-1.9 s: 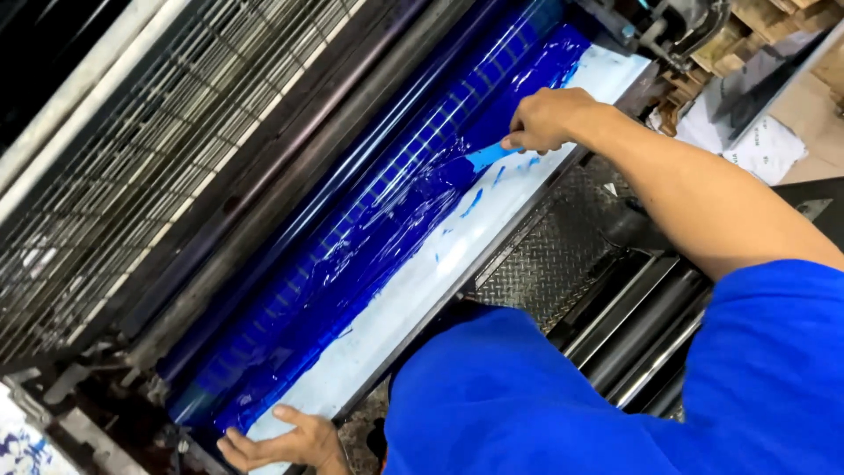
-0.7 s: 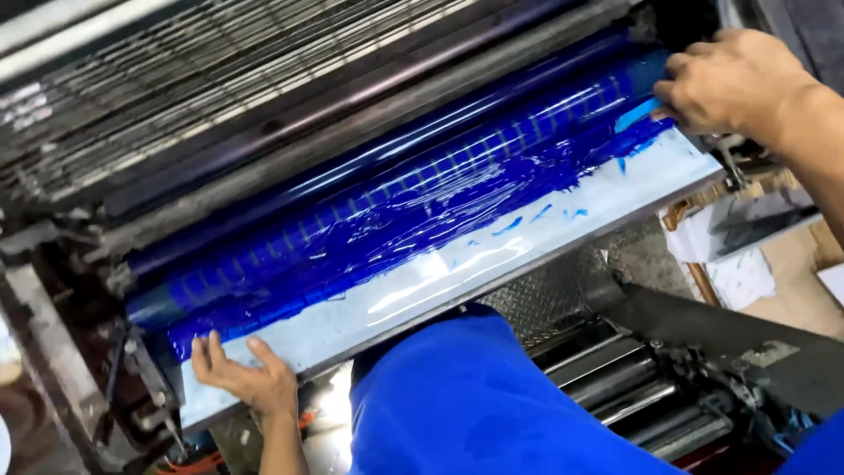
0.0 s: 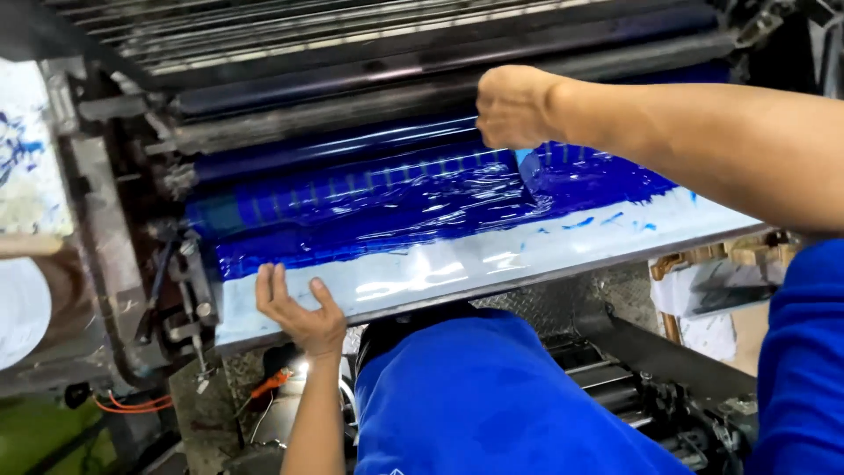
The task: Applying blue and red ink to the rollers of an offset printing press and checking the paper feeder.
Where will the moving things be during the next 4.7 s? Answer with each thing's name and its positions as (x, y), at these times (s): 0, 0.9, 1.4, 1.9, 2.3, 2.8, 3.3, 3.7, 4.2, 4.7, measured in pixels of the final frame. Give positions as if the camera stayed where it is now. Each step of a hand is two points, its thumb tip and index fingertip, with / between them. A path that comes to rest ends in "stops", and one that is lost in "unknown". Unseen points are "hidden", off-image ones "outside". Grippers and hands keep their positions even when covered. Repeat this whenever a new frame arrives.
blue ink spatula: (526, 164) (454, 170) (611, 174) (654, 188) (539, 209) (658, 190) (698, 140) (614, 121) (699, 122) (767, 164)
left hand: (311, 280)/(275, 266) (300, 286)/(266, 274) (304, 281)/(273, 267) (319, 279)/(292, 262) (323, 276)/(313, 259) (318, 271)/(309, 257) (319, 273)/(306, 260) (311, 274)/(296, 262) (318, 270)/(301, 257) (322, 269)/(305, 254)
right hand: (507, 130)/(513, 123) (470, 147)/(495, 136) (646, 165)/(666, 158) (694, 197)/(718, 192) (581, 213)/(598, 210) (693, 196)/(710, 195) (731, 120)/(766, 110) (602, 100)/(611, 77) (740, 110)/(762, 99) (827, 172)/outside

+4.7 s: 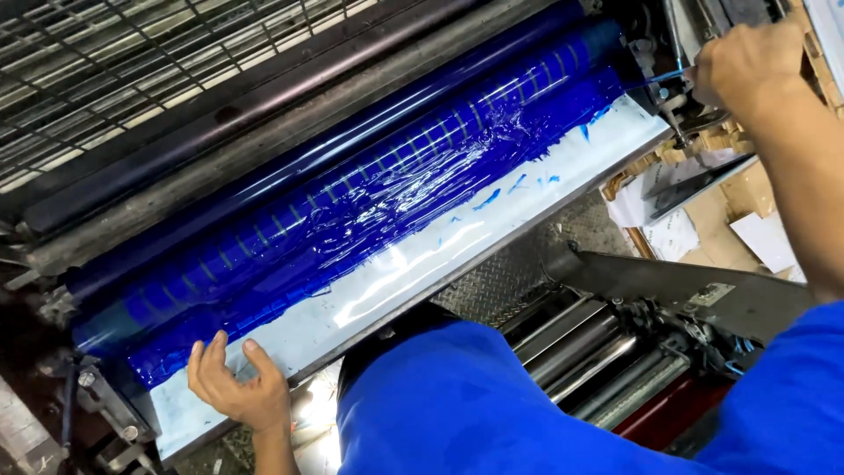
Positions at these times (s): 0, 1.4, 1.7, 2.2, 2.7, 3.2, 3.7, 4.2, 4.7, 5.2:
blue ink spatula: (646, 82) (503, 95) (478, 95) (588, 122) (519, 164) (368, 248) (189, 359) (139, 402) (204, 339) (238, 258)
left hand: (247, 341)/(223, 335) (243, 343)/(213, 338) (238, 349)/(208, 346) (245, 349)/(219, 341) (231, 376)/(206, 366) outside outside outside outside outside
right hand: (698, 75)/(717, 75) (507, 67)/(524, 60) (468, 74)/(480, 67) (637, 116)/(630, 98) (556, 160)/(551, 141) (403, 238)/(387, 222) (211, 356)/(207, 331) (175, 401)/(175, 389) (256, 355)/(263, 345) (233, 249)/(272, 205)

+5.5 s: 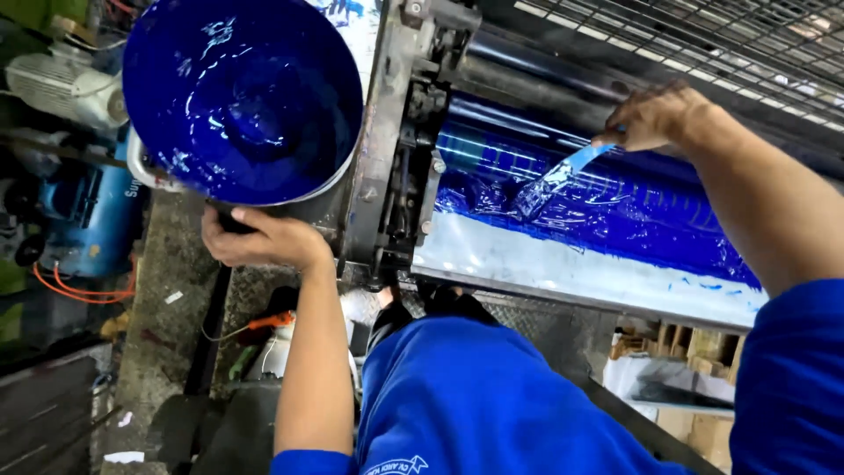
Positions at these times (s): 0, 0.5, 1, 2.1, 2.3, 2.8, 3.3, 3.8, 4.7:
blue ink spatula: (564, 169) (627, 160) (581, 216) (787, 262) (808, 264) (829, 257) (826, 227) (839, 236) (753, 190)
left hand: (232, 206)/(208, 210) (229, 201)/(206, 205) (231, 198)/(211, 202) (394, 326)/(387, 330) (428, 315)/(415, 317) (441, 337)/(426, 337) (448, 354)/(433, 356) (451, 317)/(437, 316) (454, 378)/(440, 380)
right hand: (595, 145)/(603, 134) (677, 152)/(710, 145) (609, 221)/(620, 244) (814, 271)/(813, 283) (837, 274)/(837, 276) outside outside outside (806, 192)/(794, 173)

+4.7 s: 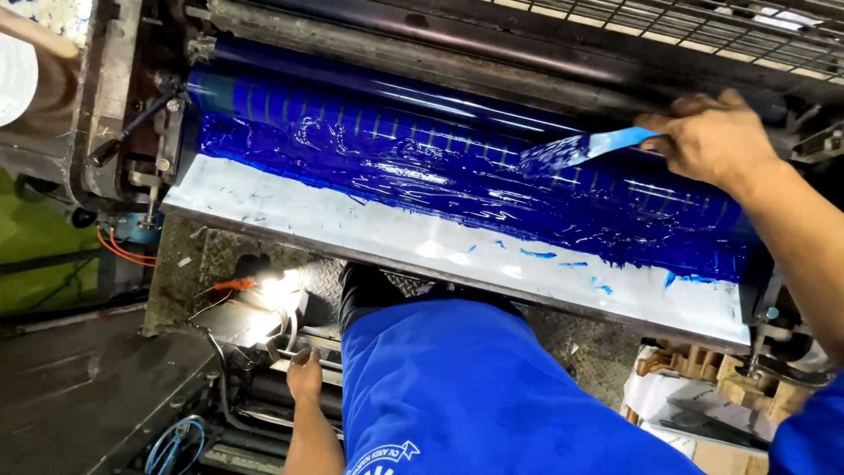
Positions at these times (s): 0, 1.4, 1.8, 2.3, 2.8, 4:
blue ink spatula: (593, 145) outside outside outside hidden hidden
left hand: (315, 348)/(309, 349) (214, 337)/(215, 340) (223, 320)/(225, 321) unknown
right hand: (655, 145)/(644, 122) outside outside (145, 196)/(151, 163) (429, 337)/(457, 319) outside

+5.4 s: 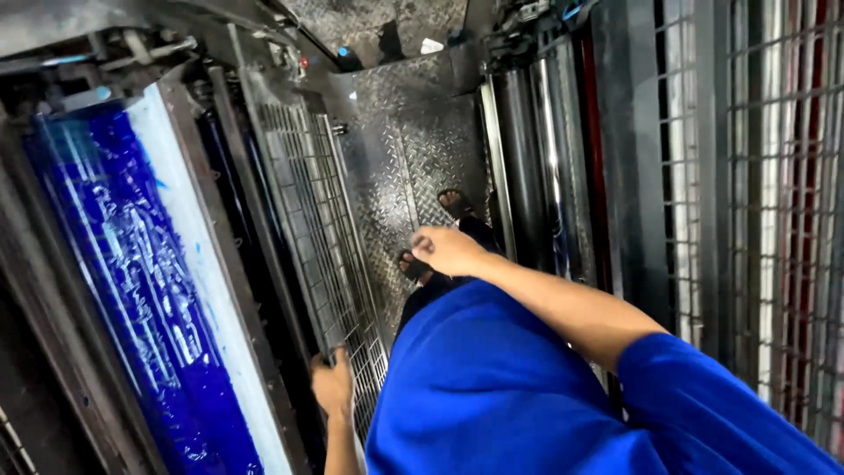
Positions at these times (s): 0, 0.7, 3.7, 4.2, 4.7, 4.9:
hinged metal grille guard: (320, 244) (332, 277) (151, 458) (151, 458) hidden hidden
left hand: (340, 347)/(318, 356) (296, 396)/(315, 427) outside outside outside outside
right hand: (416, 253)/(414, 241) (409, 173)/(405, 133) unknown

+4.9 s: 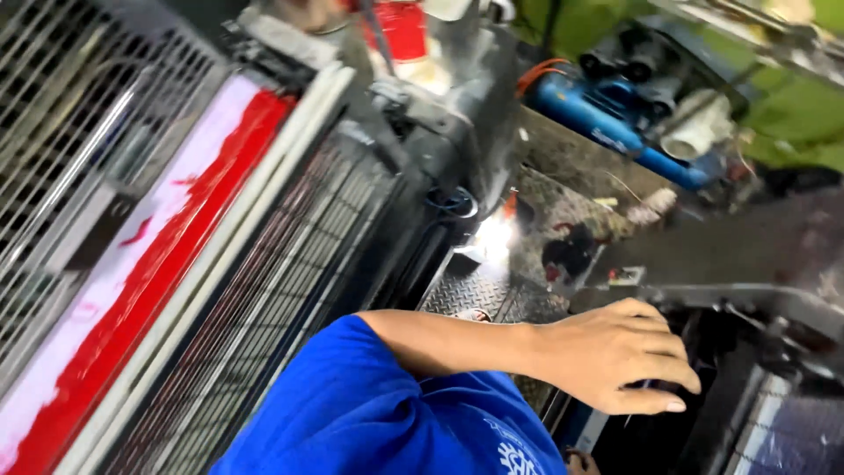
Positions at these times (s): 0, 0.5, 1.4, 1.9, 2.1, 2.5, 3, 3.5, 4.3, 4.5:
left hand: (674, 409)/(693, 390) (539, 326)/(540, 308) (483, 200)/(484, 197) (441, 207)/(436, 207) (445, 212)/(442, 210) (462, 213)/(456, 200) (523, 166)/(521, 144) (559, 84)/(551, 47) (454, 7)/(450, 22) outside/(457, 11)

